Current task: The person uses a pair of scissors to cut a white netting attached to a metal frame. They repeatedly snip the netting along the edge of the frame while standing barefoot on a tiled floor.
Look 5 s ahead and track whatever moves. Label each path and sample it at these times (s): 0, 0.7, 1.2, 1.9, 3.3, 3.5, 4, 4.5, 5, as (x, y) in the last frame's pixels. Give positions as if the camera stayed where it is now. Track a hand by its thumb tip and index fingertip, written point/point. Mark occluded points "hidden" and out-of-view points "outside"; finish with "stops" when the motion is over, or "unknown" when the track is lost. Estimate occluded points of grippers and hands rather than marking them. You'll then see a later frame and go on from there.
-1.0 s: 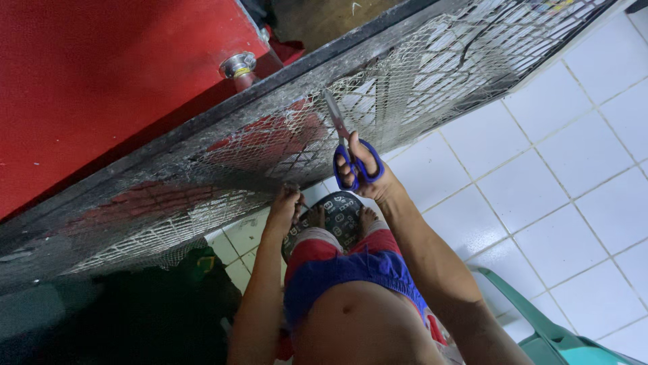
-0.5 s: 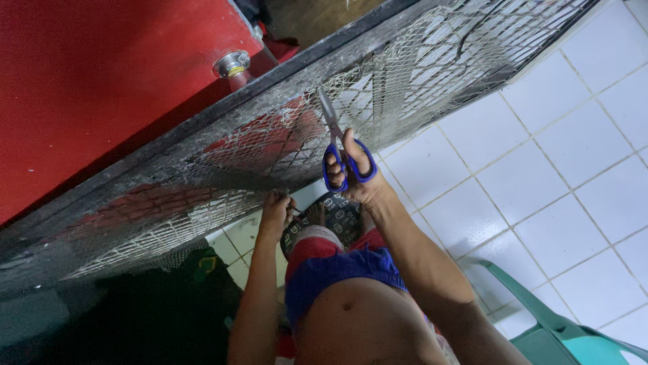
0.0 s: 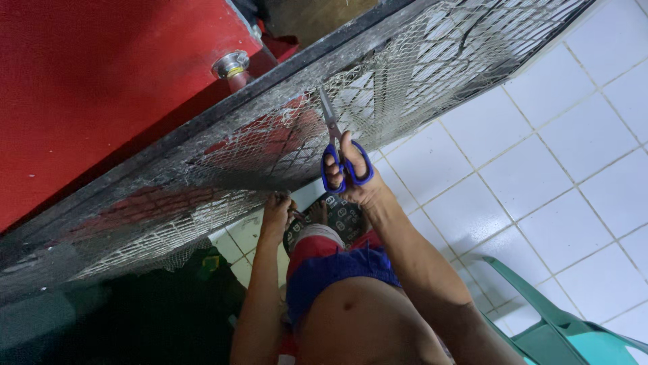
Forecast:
blue-handled scissors: (337, 140) (338, 138) (335, 137) (331, 146) (403, 86) (402, 92) (399, 96) (402, 115) (391, 119)
small thin dark metal tool: (295, 211) (295, 211) (292, 206) (267, 234) (306, 210) (309, 208) (349, 128) (359, 103) (343, 124)
left hand: (290, 194)/(289, 195) (292, 192)/(291, 193) (287, 186)/(287, 188) (261, 218)/(261, 217) (304, 198)/(310, 192) (308, 187)/(312, 189) (350, 100)/(354, 107) (352, 71)/(353, 84) (355, 122)/(344, 120)
right hand: (352, 132)/(333, 161) (356, 126)/(335, 159) (354, 125)/(329, 156) (318, 145)/(326, 154) (416, 77)/(437, 94) (432, 93)/(440, 103) (395, 109)/(415, 100) (398, 129)/(421, 121) (378, 129)/(403, 132)

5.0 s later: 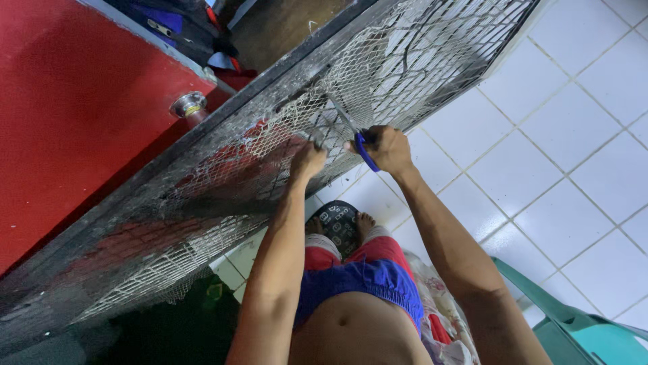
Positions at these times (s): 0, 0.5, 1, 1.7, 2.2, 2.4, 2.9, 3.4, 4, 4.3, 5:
blue-handled scissors: (356, 135) (389, 188) (441, 192) (502, 105) (472, 60) (468, 57) (476, 60) (468, 73) (451, 70) (445, 69) (477, 67)
small thin dark metal tool: (317, 143) (315, 201) (378, 141) (426, 74) (416, 77) (416, 76) (424, 78) (419, 75) (416, 75) (411, 76) (402, 65)
left hand: (326, 140)/(318, 139) (313, 186)/(312, 185) (379, 111)/(380, 122) (413, 37)/(416, 44) (412, 52)/(409, 58) (416, 58)/(415, 66) (426, 55)/(427, 68) (424, 52)/(427, 58) (421, 52)/(426, 58) (419, 54)/(420, 61) (416, 59)/(412, 67)
right hand: (344, 145)/(370, 145) (374, 182)/(376, 198) (426, 184)/(428, 202) (494, 121)/(510, 120) (472, 73)/(491, 65) (470, 72)/(489, 62) (478, 78)/(486, 66) (480, 64)/(467, 101) (465, 53)/(447, 92) (458, 55)/(441, 90) (467, 62)/(459, 82)

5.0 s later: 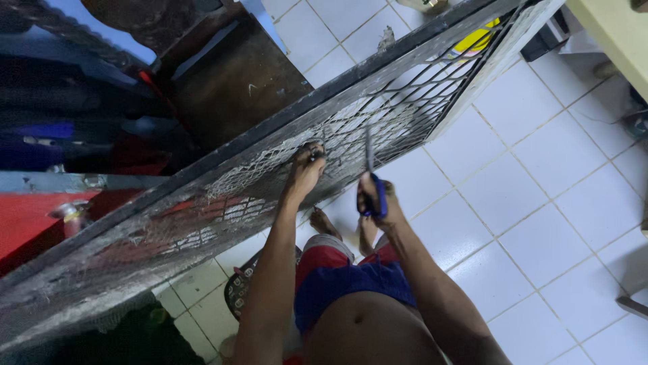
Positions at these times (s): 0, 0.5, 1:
blue-handled scissors: (372, 176) (366, 161) (370, 146)
left hand: (328, 151)/(326, 156) (333, 144)/(332, 141) (335, 146)/(331, 144)
right hand: (360, 173)/(358, 185) (358, 172)/(386, 154) (370, 161)/(390, 145)

